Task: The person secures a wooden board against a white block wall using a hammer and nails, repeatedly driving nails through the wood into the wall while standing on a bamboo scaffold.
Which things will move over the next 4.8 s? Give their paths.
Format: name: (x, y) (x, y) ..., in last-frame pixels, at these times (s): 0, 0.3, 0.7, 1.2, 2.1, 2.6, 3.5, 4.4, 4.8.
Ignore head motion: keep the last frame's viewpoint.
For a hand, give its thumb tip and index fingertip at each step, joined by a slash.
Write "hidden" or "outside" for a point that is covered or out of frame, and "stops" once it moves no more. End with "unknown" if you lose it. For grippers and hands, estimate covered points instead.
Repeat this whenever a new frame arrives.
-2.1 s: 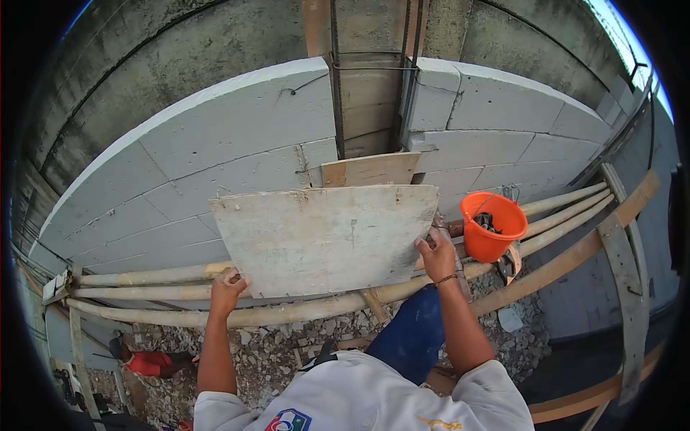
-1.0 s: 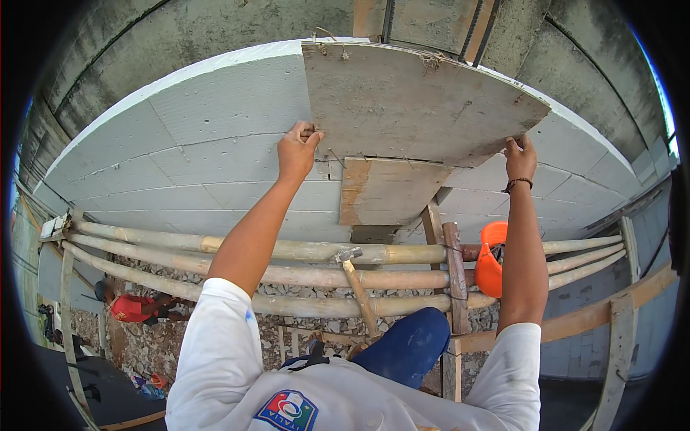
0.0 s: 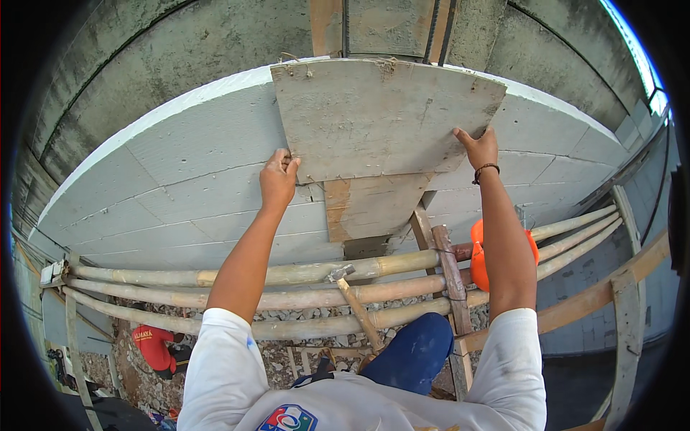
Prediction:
left hand: (298, 157)/(290, 156) (298, 155)/(283, 146) (331, 115)/(346, 57) (364, 157)/(399, 141) (356, 166)/(391, 142) (383, 168)/(406, 162) (411, 165)/(424, 158) (414, 166)/(426, 156) (413, 170)/(429, 155)
right hand: (454, 127)/(475, 123) (451, 126)/(480, 120) (451, 127)/(483, 127) (452, 131)/(482, 136) (385, 193)/(399, 170) (381, 195)/(398, 170) (417, 167)/(420, 175) (420, 174)/(417, 184) (422, 173)/(418, 182)

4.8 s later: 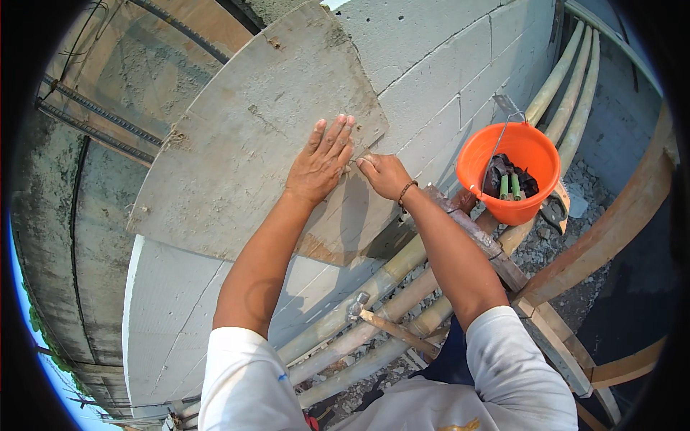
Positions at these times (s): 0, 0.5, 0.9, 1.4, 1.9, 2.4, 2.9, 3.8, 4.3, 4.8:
large grey plywood board: (270, 135) (266, 132) (271, 136) (265, 134) (267, 142) (252, 174) (267, 153) (266, 135) stops
wooden-handled hammer: (388, 328) (388, 328) (388, 328) (388, 328) (388, 328) (388, 328) (385, 315) (373, 182) (376, 186) (388, 182)
metal nail: hidden (383, 143) (363, 135) (360, 132) (360, 129) hidden hidden hidden hidden hidden
left hand: (346, 164)/(347, 136) (344, 157)/(345, 131) (352, 159)/(348, 140) (353, 157)/(355, 130) (351, 150)/(352, 127) (353, 144)/(367, 120) (350, 148)/(366, 124) (347, 155)/(362, 122) (345, 153)/(362, 123) (344, 156)/(354, 130)
right hand: (358, 158)/(366, 166) (385, 144)/(392, 155) (368, 135)/(372, 141) (360, 131)/(368, 138) (355, 136)/(364, 138) (356, 168)/(376, 173) (393, 319)/(395, 306) (368, 197)/(376, 166) (371, 198)/(382, 166) (383, 191)/(391, 167)

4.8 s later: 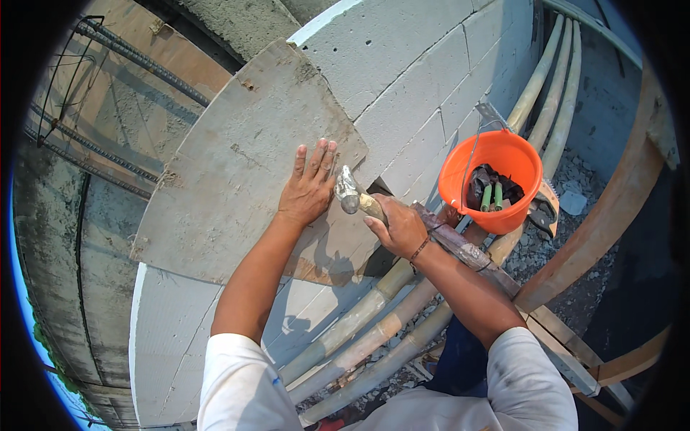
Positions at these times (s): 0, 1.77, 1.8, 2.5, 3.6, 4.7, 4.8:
large grey plywood board: (254, 168) (253, 174) (252, 176) (243, 190) stops
wooden-handled hammer: (370, 206) (373, 192) (375, 194) (410, 262) (484, 350) (328, 310) (321, 303)
left hand: (330, 182)/(339, 156) (335, 181)/(337, 165) (338, 179)/(340, 165) (334, 186)/(338, 170) (270, 252)/(278, 254) (266, 258)/(274, 262) (266, 259)/(274, 263)
right hand: (368, 214)/(375, 190) (368, 200)/(379, 188) (369, 200)/(380, 190) (411, 248)/(409, 261) (475, 341)/(481, 343) (314, 315)/(325, 311) (305, 305)/(315, 302)

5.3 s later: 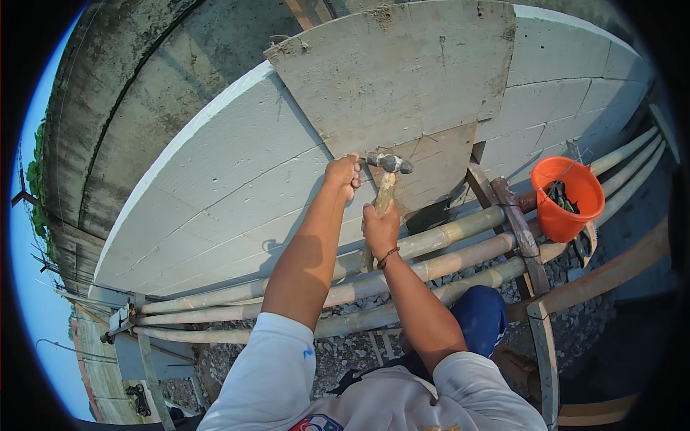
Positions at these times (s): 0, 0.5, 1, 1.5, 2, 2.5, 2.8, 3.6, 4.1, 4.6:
wooden-handled hammer: (383, 199) (376, 201) (370, 203) (387, 219) (371, 210) (396, 221) (398, 217) (360, 202) (372, 211) (356, 201)
metal nail: (361, 159) (362, 157) (356, 159) (347, 161) (347, 161) (347, 161) (347, 161) (347, 161) (347, 161) hidden
left hand: (355, 151)/(359, 158) (356, 150)/(360, 157) (348, 150)/(352, 160) (300, 85)/(257, 45) (301, 90)/(264, 58) (304, 90)/(269, 58) (304, 88)/(275, 62) (307, 87)/(273, 66) (298, 88)/(269, 68) (297, 88)/(267, 70)
right hand: (369, 202)/(375, 203) (360, 200)/(367, 201) (357, 204)/(363, 204) (371, 205)/(378, 207) (355, 207)/(360, 210) (382, 202)/(383, 209) (380, 204)/(385, 209) (342, 202)/(350, 202) (354, 203)/(361, 205) (343, 204)/(353, 202)

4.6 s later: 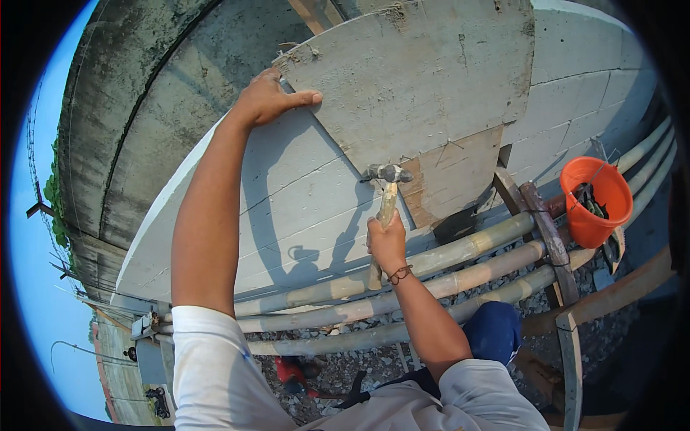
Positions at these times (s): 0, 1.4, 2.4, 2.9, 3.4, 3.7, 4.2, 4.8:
wooden-handled hammer: (385, 211) (530, 348) (533, 345) (462, 160) (467, 155) (462, 150) (474, 134) (479, 128)
left hand: (318, 94)/(285, 76) (353, 122)/(337, 126) (411, 151)/(415, 151) (416, 151)/(424, 154) (419, 151)/(427, 152) (421, 153)/(430, 152) (427, 140)/(439, 139) (431, 135)/(445, 134)
right hand: (372, 215)/(382, 212) (516, 352)/(521, 353) (518, 352)/(524, 353) (456, 164)/(471, 167) (461, 162)/(475, 161) (456, 159)/(474, 160) (469, 147)/(484, 151) (478, 139)/(495, 149)

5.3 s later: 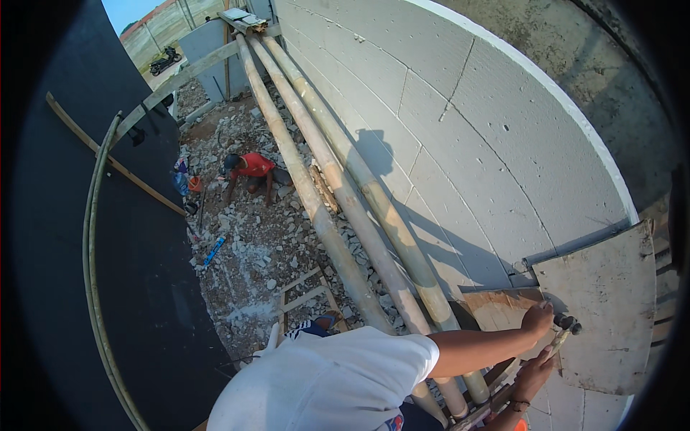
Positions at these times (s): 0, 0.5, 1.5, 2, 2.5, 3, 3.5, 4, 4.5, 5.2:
wooden-handled hammer: (554, 345) (545, 333) (532, 349) (392, 403) (401, 389) (463, 381) (589, 321) (590, 316) (592, 310) (474, 407)
metal nail: hidden hidden hidden hidden (618, 218) (619, 229) (612, 234) (611, 234) (613, 237) (612, 243)
left hand: (549, 300)/(549, 310) (542, 291)/(539, 298) (445, 289)/(449, 275) (440, 250)/(446, 250) (623, 229)/(625, 223) (625, 239)/(628, 233) (616, 239)/(626, 242) (615, 239)/(624, 240) (618, 241)/(625, 238) (635, 245)/(631, 200)
right hand: (549, 345)/(538, 357) (542, 332)/(533, 343) (543, 338)/(526, 345) (403, 397)/(388, 396) (405, 382)/(396, 383) (457, 377)/(455, 373) (592, 313)/(587, 305) (592, 298)/(582, 297) (591, 303)/(580, 306) (473, 401)/(479, 394)

